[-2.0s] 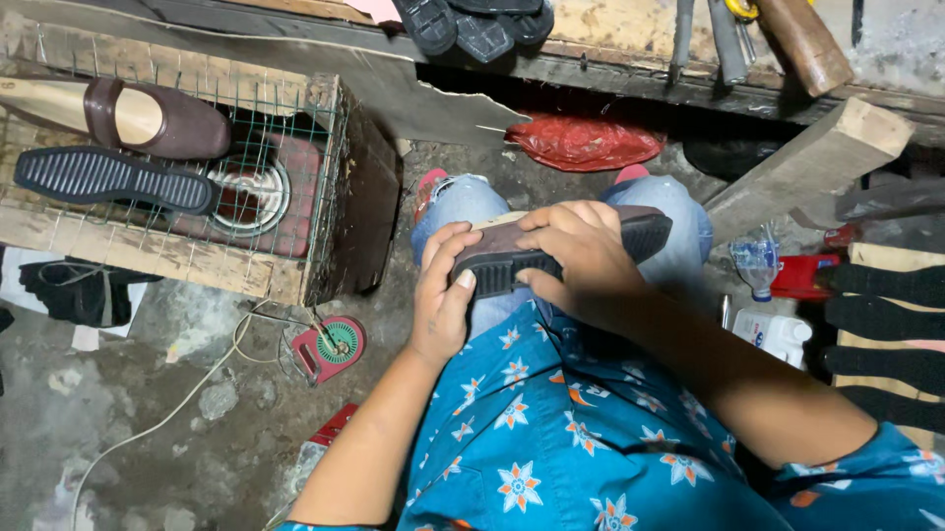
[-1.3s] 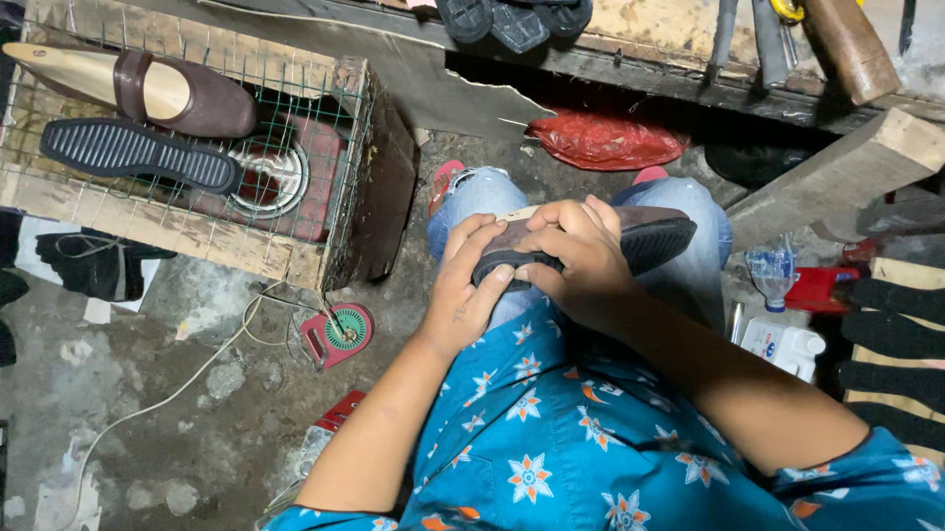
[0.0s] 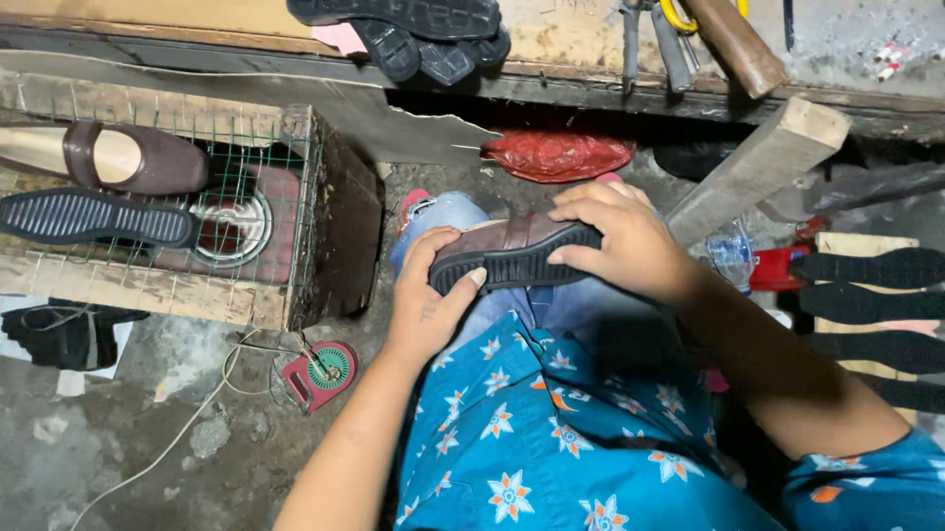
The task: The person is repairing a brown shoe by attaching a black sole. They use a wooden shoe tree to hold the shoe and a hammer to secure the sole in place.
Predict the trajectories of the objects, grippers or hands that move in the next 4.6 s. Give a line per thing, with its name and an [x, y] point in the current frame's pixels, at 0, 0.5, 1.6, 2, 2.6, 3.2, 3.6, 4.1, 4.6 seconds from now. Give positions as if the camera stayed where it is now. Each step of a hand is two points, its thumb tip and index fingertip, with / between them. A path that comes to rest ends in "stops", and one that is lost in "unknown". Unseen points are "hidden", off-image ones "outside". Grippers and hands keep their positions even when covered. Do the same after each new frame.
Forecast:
brown shoe with black sole: [515, 252] [550, 267] [573, 260] [598, 252] [561, 253] [567, 257] [568, 248] [547, 239] [577, 219]
left hand: [477, 276]/[455, 234] [552, 282]/[527, 234] [582, 289]/[575, 212] [608, 266]/[597, 193] [569, 346]/[574, 330] [558, 278]/[561, 254] [574, 251]/[574, 230] [564, 235]/[555, 212] [582, 219]/[583, 187]
right hand: [556, 262]/[554, 216] [578, 275]/[581, 256] [613, 262]/[624, 219] [654, 255]/[708, 175] [645, 280]/[615, 223] [591, 284]/[600, 263] [595, 256]/[602, 241] [578, 232]/[603, 199] [636, 253]/[645, 188]

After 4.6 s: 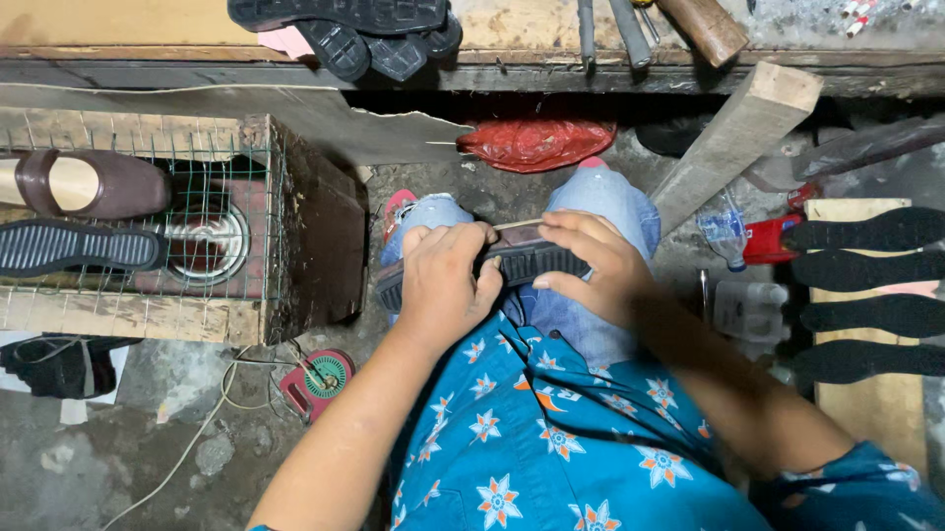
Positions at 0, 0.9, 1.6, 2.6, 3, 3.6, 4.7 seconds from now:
brown shoe with black sole: [493, 263] [485, 270] [489, 259] [486, 276] [462, 244] [444, 215] [454, 208]
left hand: [495, 265]/[491, 242] [516, 273]/[501, 261] [539, 259]/[506, 249] [540, 263]/[510, 248] [436, 268]/[425, 221] [432, 210]/[417, 201] [424, 197]/[414, 188]
right hand: [546, 284]/[547, 233] [546, 290]/[555, 240] [557, 262]/[578, 225] [554, 273]/[541, 229] [503, 255]/[488, 204] [459, 216]/[466, 200] [454, 206]/[456, 176]

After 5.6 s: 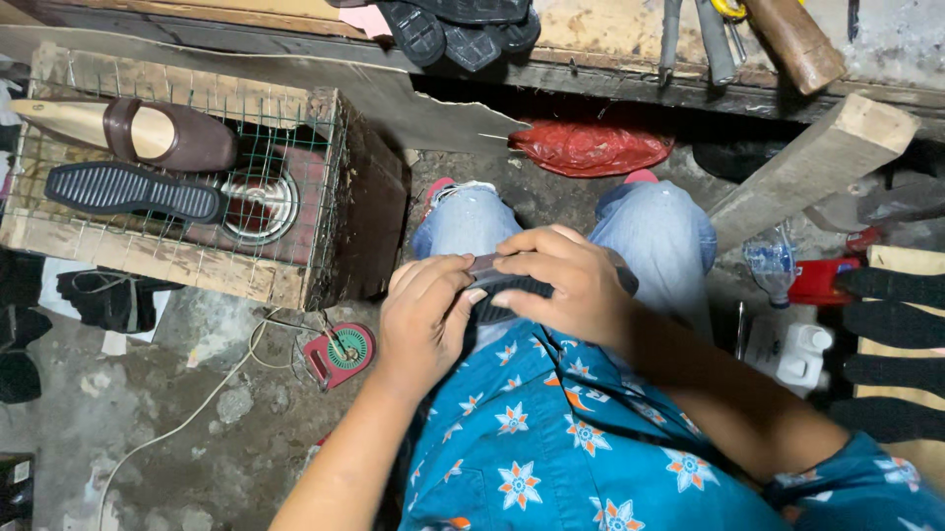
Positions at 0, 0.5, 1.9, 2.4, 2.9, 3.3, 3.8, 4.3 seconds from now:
brown shoe with black sole: [520, 283] [526, 281] [705, 241] [637, 277] [581, 257] [605, 243] [551, 271] [545, 270]
left hand: [478, 292]/[467, 281] [466, 289]/[439, 272] [730, 282]/[739, 147] [619, 325]/[605, 206] [596, 283]/[561, 158] [611, 262]/[597, 155] [520, 289]/[515, 224] [513, 268]/[511, 230]
right hand: [506, 304]/[505, 271] [490, 288]/[505, 247] [719, 262]/[759, 228] [645, 320]/[670, 243] [593, 265]/[585, 233] [605, 235]/[612, 198] [575, 270]/[553, 224] [535, 271]/[543, 240]

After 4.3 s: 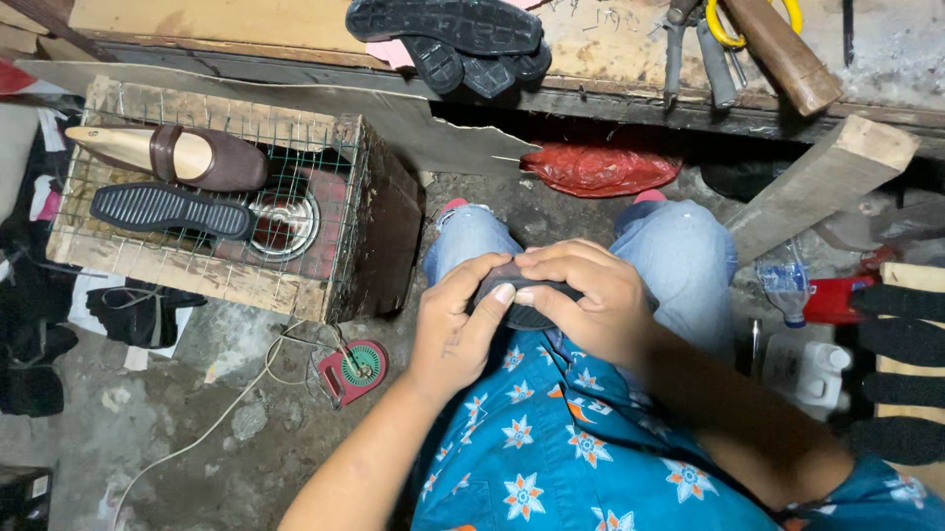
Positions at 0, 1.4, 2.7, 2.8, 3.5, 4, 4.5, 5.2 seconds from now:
brown shoe with black sole: [532, 295] [511, 305] [531, 299] [529, 299] [531, 292] [520, 289] [512, 291] [521, 284]
left hand: [507, 292]/[507, 264] [446, 318]/[449, 298] [491, 298]/[490, 281] [491, 295]/[492, 281] [500, 286]/[507, 269] [507, 297]/[504, 275] [500, 295]/[491, 282] [503, 291]/[492, 275]
right hand: [524, 296]/[530, 272] [483, 320]/[481, 292] [512, 306]/[520, 274] [522, 310]/[525, 279] [527, 300]/[533, 258] [523, 291]/[529, 284] [519, 296]/[524, 270] [539, 301]/[548, 273]

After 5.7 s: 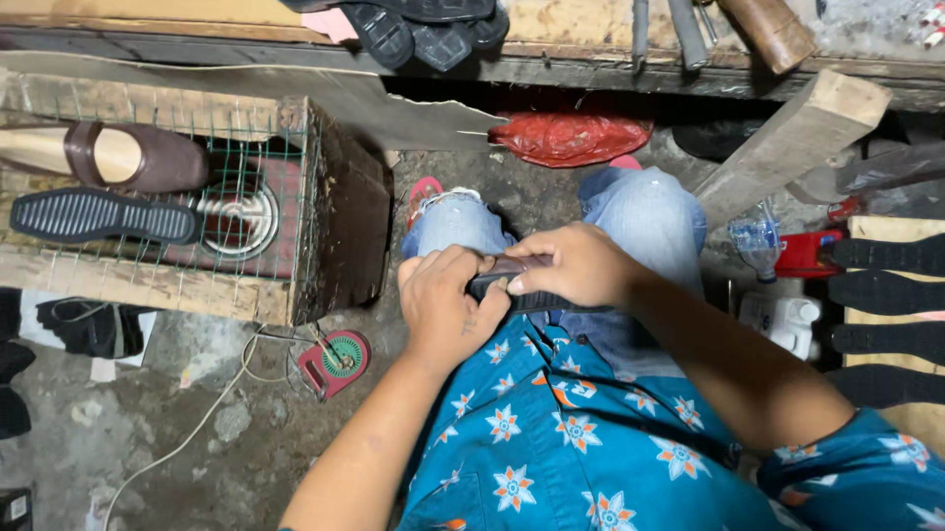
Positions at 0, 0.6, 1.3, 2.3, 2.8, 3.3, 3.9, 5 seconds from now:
brown shoe with black sole: [509, 277] [495, 262] [530, 278] [534, 269] [536, 271] [544, 271] [539, 268] [559, 259]
left hand: [501, 287]/[488, 272] [424, 290]/[382, 218] [515, 304]/[553, 226] [524, 286]/[560, 224] [555, 295]/[574, 215] [573, 293]/[583, 220] [606, 285]/[589, 220] [643, 275]/[613, 224]
right hand: [517, 288]/[508, 255] [530, 274]/[512, 256] [569, 280]/[570, 236] [565, 267]/[572, 254] [571, 272]/[568, 242] [572, 266]/[587, 234] [593, 260]/[609, 240] [634, 254]/[643, 216]

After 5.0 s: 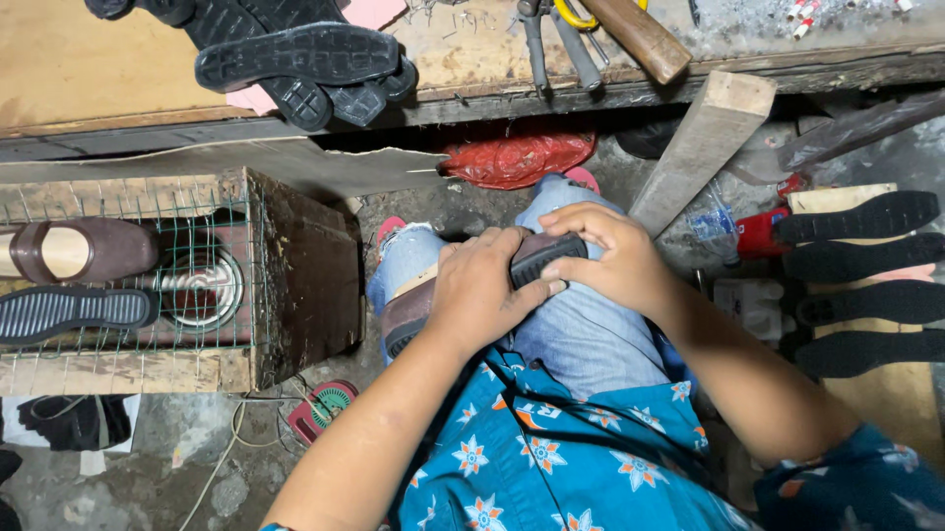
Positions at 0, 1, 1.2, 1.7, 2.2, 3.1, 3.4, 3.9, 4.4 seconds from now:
brown shoe with black sole: [481, 288] [489, 283] [488, 281] [488, 274] [489, 285] [436, 340] [426, 333] [396, 334] [407, 350]
left hand: [560, 291]/[526, 246] [554, 291]/[521, 244] [552, 288]/[525, 244] [557, 284]/[542, 237] [560, 287]/[544, 240] [478, 366]/[456, 317] [479, 356]/[457, 310] [449, 341]/[417, 302] [456, 367]/[431, 325]
right hand: [555, 271]/[554, 233] [567, 271]/[568, 249] [563, 267]/[568, 248] [563, 260]/[569, 246] [568, 274]/[559, 246] [493, 358]/[483, 320] [499, 335]/[493, 317] [469, 318]/[470, 311] [479, 352]/[479, 326]

